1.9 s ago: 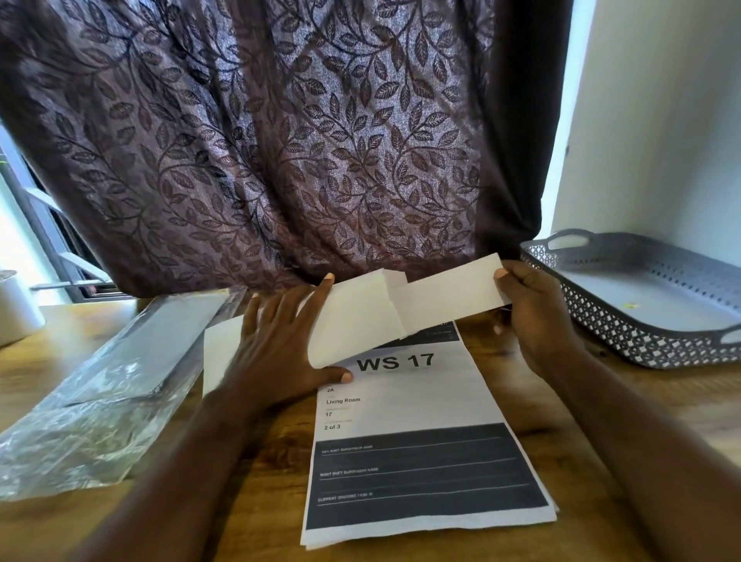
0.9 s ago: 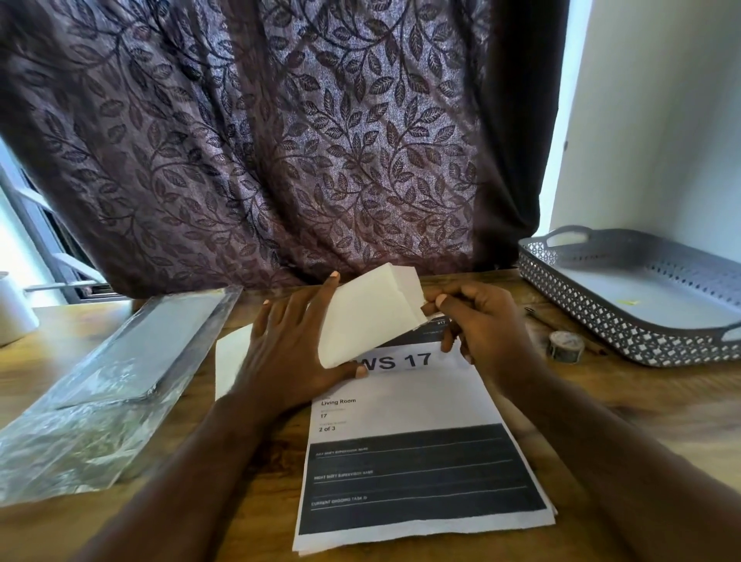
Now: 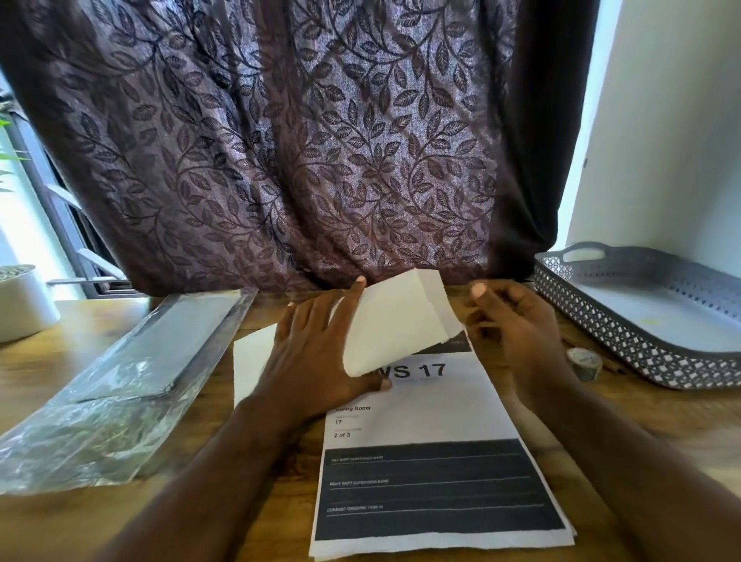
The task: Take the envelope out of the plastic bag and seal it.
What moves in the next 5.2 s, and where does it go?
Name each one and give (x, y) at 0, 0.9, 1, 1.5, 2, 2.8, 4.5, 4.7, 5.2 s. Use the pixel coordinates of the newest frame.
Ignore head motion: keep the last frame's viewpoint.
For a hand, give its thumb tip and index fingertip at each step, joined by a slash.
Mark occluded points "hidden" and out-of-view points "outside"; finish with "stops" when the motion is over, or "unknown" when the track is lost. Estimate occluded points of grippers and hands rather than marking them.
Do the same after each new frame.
white envelope: (351, 336) (387, 367) (394, 380) (396, 464) (403, 463) (407, 467) (439, 354) (437, 404) (418, 433)
left hand: (393, 385)/(356, 279) (343, 322)/(347, 323) (364, 341)/(371, 330) (380, 345)/(386, 336) (386, 349)/(384, 350) (385, 348)/(379, 350) (363, 338)/(375, 340) (355, 349)/(358, 337) (360, 366)/(357, 348)
right hand: (476, 290)/(470, 292) (477, 308)/(474, 294) (477, 310)/(472, 298) (435, 325)/(420, 336) (420, 349)/(412, 346) (426, 355)/(419, 361) (471, 298)/(459, 298) (452, 339)/(450, 343) (436, 373)/(450, 372)

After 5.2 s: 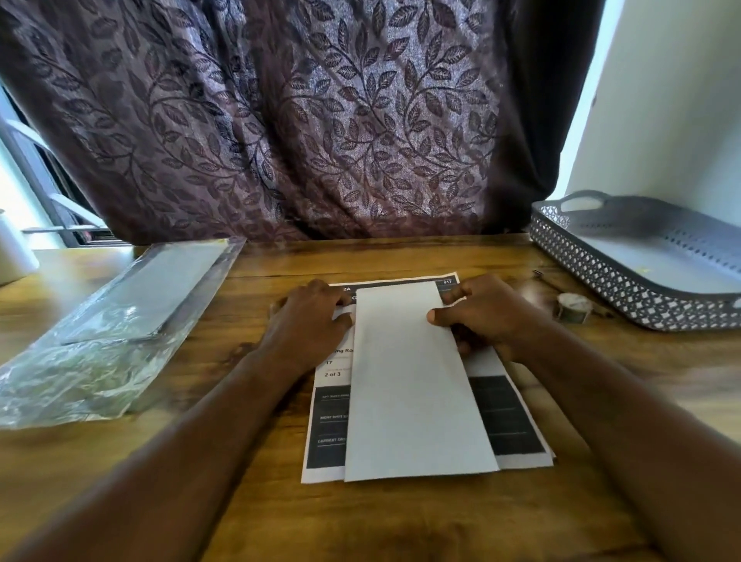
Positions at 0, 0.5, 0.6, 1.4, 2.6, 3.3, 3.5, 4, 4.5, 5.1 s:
white envelope: (408, 373) (410, 375) (412, 375) (414, 379) (414, 379) (414, 379) (414, 379) (414, 379) (414, 379) (424, 399)
small patterned tape roll: (572, 308) (529, 309) (520, 309) (441, 311) (443, 314) (563, 304) stops
stamp-sized piece of patterned tape: hidden hidden hidden hidden hidden (399, 293) (404, 291) (420, 290) (450, 287) (456, 295)
left hand: (350, 311)/(348, 294) (386, 310)/(388, 295) (381, 307)/(386, 294) (428, 320)/(426, 286) (413, 306)/(417, 308) (384, 286)/(394, 296) (389, 286)/(398, 296) (399, 286)/(406, 293) (387, 279)/(393, 278) (426, 340)/(401, 291)
right hand: (427, 316)/(440, 316) (541, 281)/(533, 276) (565, 297)/(573, 280) (444, 335)/(438, 295) (433, 339)/(439, 303) (560, 304)/(579, 304) (538, 288)/(568, 281) (416, 308)/(435, 308) (456, 288)/(452, 298) (455, 299)/(452, 308)

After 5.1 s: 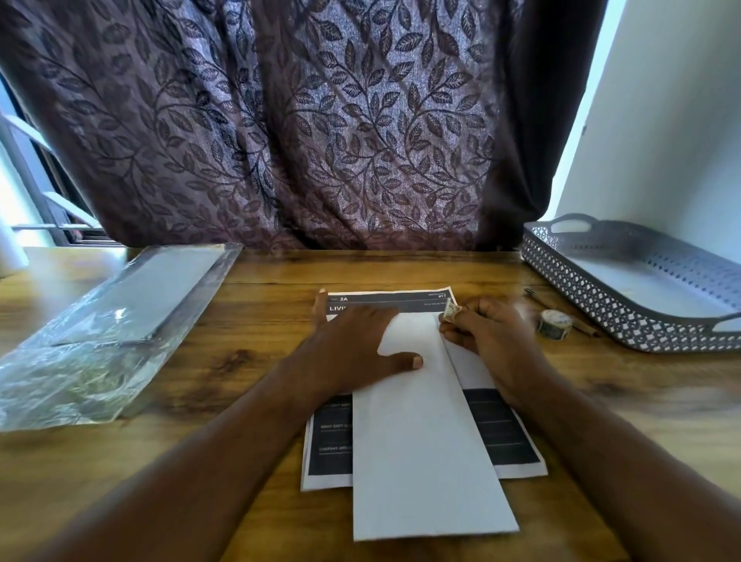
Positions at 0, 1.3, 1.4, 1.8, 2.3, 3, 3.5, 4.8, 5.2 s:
stamp-sized piece of patterned tape: (452, 311) (412, 320) (412, 320) (415, 319) (413, 319) (417, 322) (417, 321) (419, 323) (414, 321)
left hand: (421, 353)/(398, 304) (424, 350)/(413, 313) (424, 349)/(412, 314) (423, 351)/(409, 321) (424, 351)/(407, 322) (425, 346)/(409, 314) (416, 337)/(407, 320) (421, 344)/(408, 317) (414, 338)/(400, 309)
right hand: (450, 314)/(447, 322) (414, 317)/(434, 316) (416, 317)/(435, 317) (423, 318)/(439, 321) (403, 308)/(437, 312) (424, 323)/(435, 313) (416, 307)/(439, 310) (422, 322)/(435, 316) (427, 325)/(427, 320)

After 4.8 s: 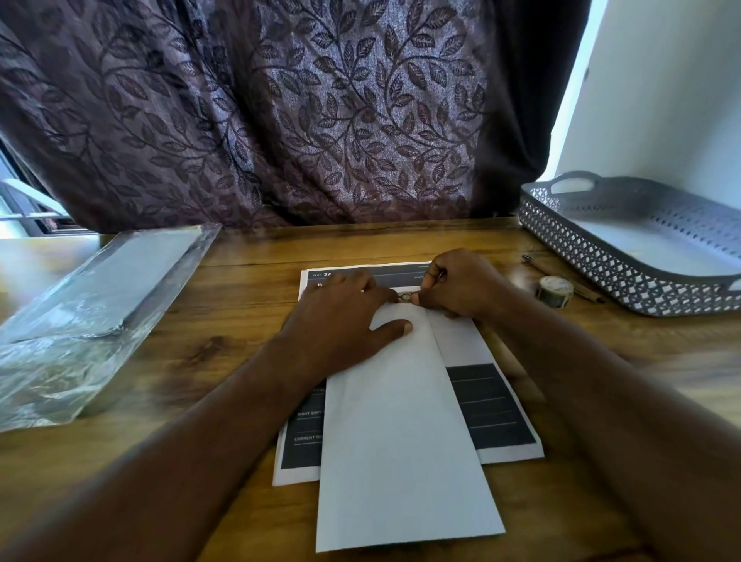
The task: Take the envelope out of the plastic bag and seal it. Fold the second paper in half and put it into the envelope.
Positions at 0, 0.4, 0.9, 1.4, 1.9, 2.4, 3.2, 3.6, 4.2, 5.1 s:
white envelope: (394, 403) (397, 395) (411, 392) (413, 349) (398, 291) (387, 283) (662, 198) (651, 230) (617, 240) (612, 244)
stamp-sized piece of patterned tape: (408, 298) (401, 295) (394, 293) (397, 235) (380, 209) (361, 194) (633, 117) hidden hidden hidden
left hand: (409, 320)/(396, 292) (402, 314)/(387, 284) (349, 293)/(355, 273) (336, 252)/(350, 257) (362, 272)/(362, 261) (352, 258)/(352, 245) (573, 276)/(576, 287) (640, 323)/(633, 318) (645, 333)/(636, 318) (446, 259)/(463, 268)
right hand: (411, 297)/(425, 290) (416, 300)/(416, 294) (400, 314)/(414, 286) (413, 268)/(413, 270) (420, 259)/(413, 271) (436, 293)/(434, 299) outside (694, 225)/(722, 227) (696, 238)/(686, 235) (480, 292)/(479, 278)

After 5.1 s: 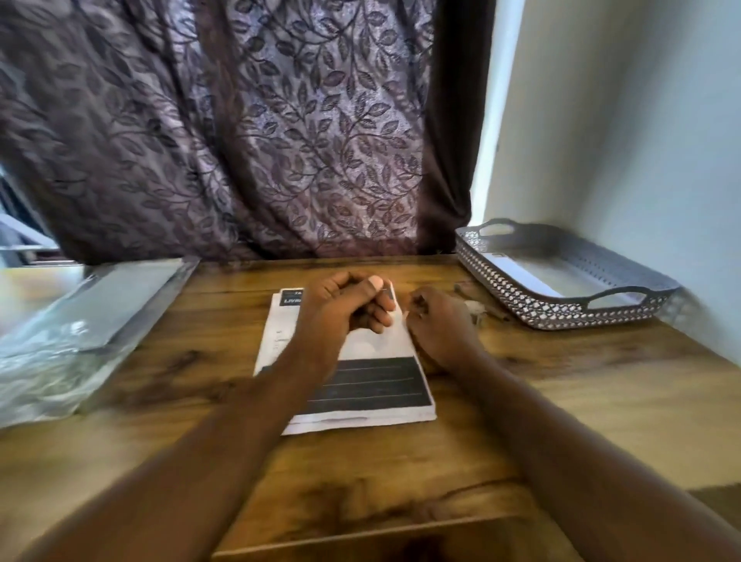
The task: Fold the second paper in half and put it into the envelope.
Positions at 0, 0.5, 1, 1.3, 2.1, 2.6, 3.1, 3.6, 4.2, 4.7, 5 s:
printed WS 17 sheet: (353, 350) (339, 352) (344, 352) (346, 345) (316, 342) (321, 344) (323, 341) (312, 340) (293, 333) (276, 340) (294, 331)
left hand: (373, 284)/(386, 291) (270, 311)/(274, 287) (273, 310)/(278, 297) (267, 291)/(266, 288) (259, 288)/(265, 275) (255, 279)/(271, 287) (285, 288)/(287, 285) (275, 282)/(276, 275) (268, 275)/(276, 263) (291, 290)/(295, 291) (273, 282)/(273, 284)
right hand: (410, 312)/(411, 302) (362, 301)/(393, 307) (379, 297)/(391, 293) (385, 283)/(386, 278) (378, 281)/(367, 274) (381, 283)/(374, 284) (341, 279)/(339, 278) (349, 283)/(352, 285) (353, 276)/(353, 277) (334, 286)/(332, 285) (352, 281)/(351, 279)

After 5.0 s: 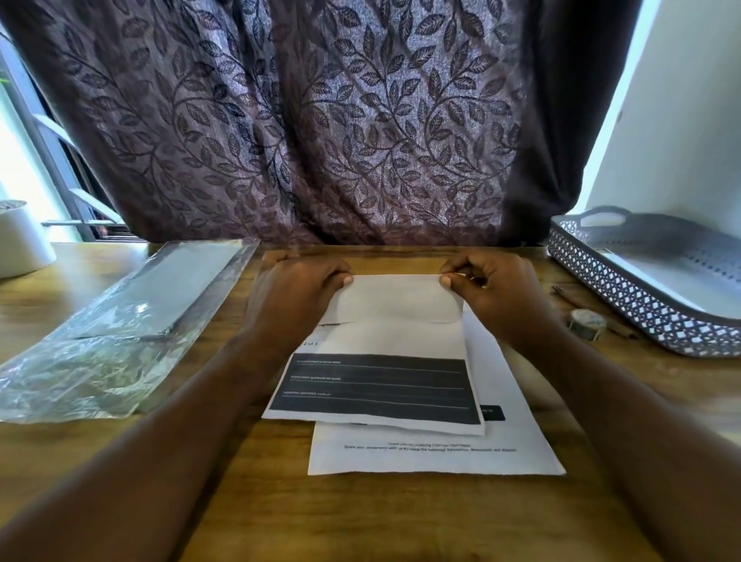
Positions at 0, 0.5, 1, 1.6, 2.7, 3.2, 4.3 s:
printed WS 17 sheet: (382, 340) (396, 339) (406, 334) (417, 300) (411, 343) (396, 337) (377, 329)
left hand: (349, 274)/(348, 276) (336, 274)/(334, 276) (333, 263)/(324, 273) (340, 281)/(348, 264) (371, 290)/(376, 288) (342, 283)/(346, 279) (365, 277)/(363, 287)
right hand: (442, 277)/(441, 275) (459, 277)/(457, 276) (465, 288)/(457, 274) (481, 275)/(473, 264) (394, 292)/(395, 299) (450, 285)/(451, 292) (435, 274)/(432, 276)

